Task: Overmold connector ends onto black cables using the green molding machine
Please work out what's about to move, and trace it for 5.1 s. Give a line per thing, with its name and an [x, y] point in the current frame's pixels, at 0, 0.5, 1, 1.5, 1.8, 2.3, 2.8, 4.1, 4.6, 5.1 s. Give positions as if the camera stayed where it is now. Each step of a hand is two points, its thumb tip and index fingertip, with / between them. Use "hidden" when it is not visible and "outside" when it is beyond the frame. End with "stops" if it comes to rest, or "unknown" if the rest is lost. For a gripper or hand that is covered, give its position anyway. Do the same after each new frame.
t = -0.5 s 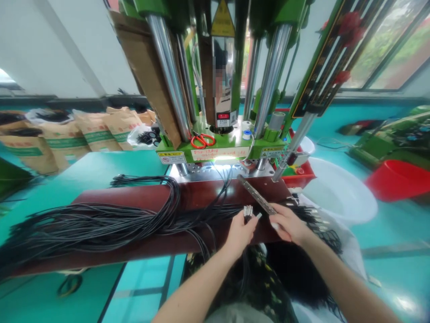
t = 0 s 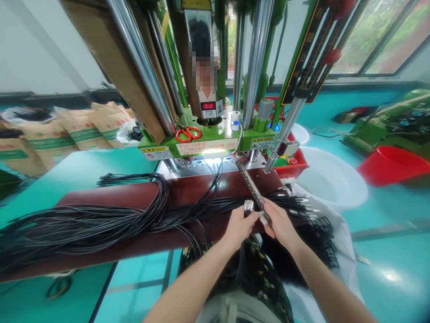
long metal jig bar: [254, 191] [250, 188] [250, 189] [249, 193] [246, 194] [248, 197] [248, 197] [245, 200] [246, 200] [244, 203]
left hand: [263, 211]/[253, 216] [259, 212]/[252, 216] [247, 204]/[250, 212] [254, 212]/[251, 220] [250, 209]/[251, 218] [250, 207]/[248, 219] [252, 208]/[248, 218] [244, 204]/[241, 219] stops
right hand: [265, 203]/[256, 196] [262, 204]/[256, 197] [262, 204]/[256, 197] [260, 204]/[254, 197] [258, 207]/[252, 199] [261, 207]/[253, 199] [261, 207]/[254, 199] [259, 210]/[251, 204] [259, 210]/[252, 202] [256, 213]/[249, 205]

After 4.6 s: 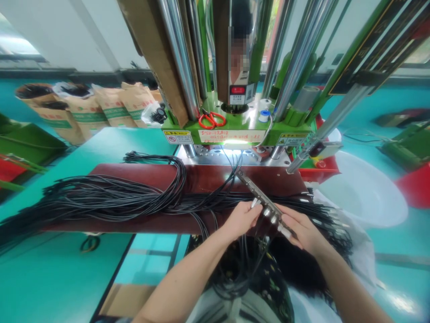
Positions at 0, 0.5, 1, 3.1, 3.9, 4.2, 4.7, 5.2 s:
bunch of black cables with metal plugs: [251, 249] [252, 251] [256, 243] [237, 255] [259, 242] [260, 243] [259, 250] [264, 244]
long metal jig bar: [265, 200] [262, 203] [268, 192] [265, 200] [276, 198] [274, 202] [280, 198] [277, 200]
left hand: [263, 205]/[255, 218] [262, 205]/[257, 218] [238, 196]/[243, 206] [229, 191]/[234, 203] [259, 197]/[254, 205] [259, 199]/[255, 207] [250, 185]/[244, 191] [263, 198]/[257, 204]
right hand: [280, 214]/[270, 203] [276, 217]/[267, 205] [281, 201]/[277, 196] [207, 218]/[206, 209] [291, 222]/[280, 203] [290, 224]/[278, 203] [292, 221]/[284, 201] [292, 222]/[281, 203]

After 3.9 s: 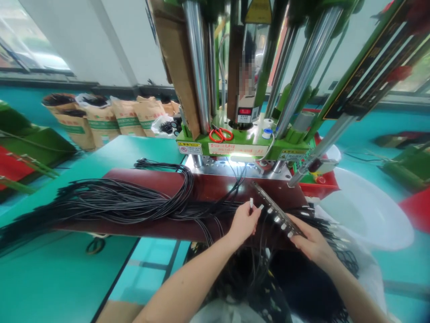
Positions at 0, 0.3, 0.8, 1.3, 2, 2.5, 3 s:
bunch of black cables with metal plugs: [261, 253] [261, 254] [260, 260] [266, 254] [265, 252] [264, 251] [265, 242]
left hand: [261, 208]/[256, 215] [261, 210]/[257, 217] [253, 195]/[248, 200] [265, 208]/[260, 214] [255, 199]/[257, 213] [259, 202]/[253, 215] [263, 197]/[259, 190]
right hand: [291, 234]/[281, 215] [291, 235]/[279, 215] [293, 233]/[285, 214] [293, 234]/[282, 215] [291, 234]/[281, 214] [290, 235]/[279, 215] [294, 220]/[285, 207]

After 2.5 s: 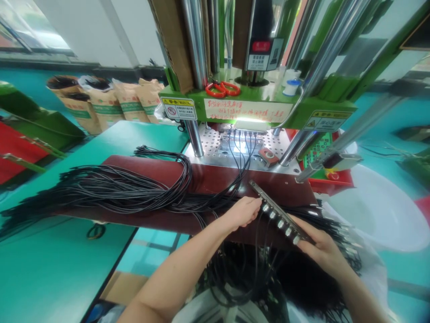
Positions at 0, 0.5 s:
bunch of black cables with metal plugs: [265, 251] [266, 242]
long metal jig bar: [279, 213] [289, 202]
left hand: [263, 198]/[255, 212] [268, 194]/[265, 186]
right hand: [296, 237]/[284, 214] [302, 221]/[293, 205]

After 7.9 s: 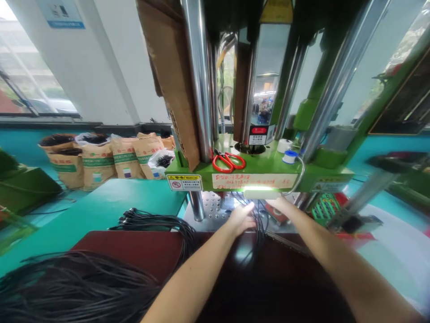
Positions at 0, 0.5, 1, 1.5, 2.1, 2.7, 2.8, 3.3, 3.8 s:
bunch of black cables with metal plugs: [259, 229] [284, 256] [284, 256] [270, 230] [262, 227] [260, 225] [259, 223] [263, 230] [257, 228]
left hand: [254, 202]/[253, 205] [219, 319]/[225, 276] [238, 288]/[237, 255] unknown

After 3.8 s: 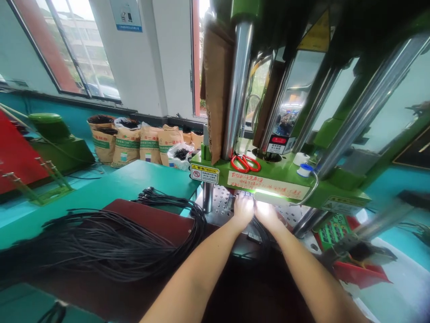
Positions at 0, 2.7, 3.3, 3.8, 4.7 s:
bunch of black cables with metal plugs: [259, 231] [271, 255] stops
left hand: [251, 202]/[253, 200] outside/[152, 296] [158, 320]/[149, 295] [158, 321]/[146, 295] outside
right hand: [256, 201]/[255, 201] outside outside outside outside

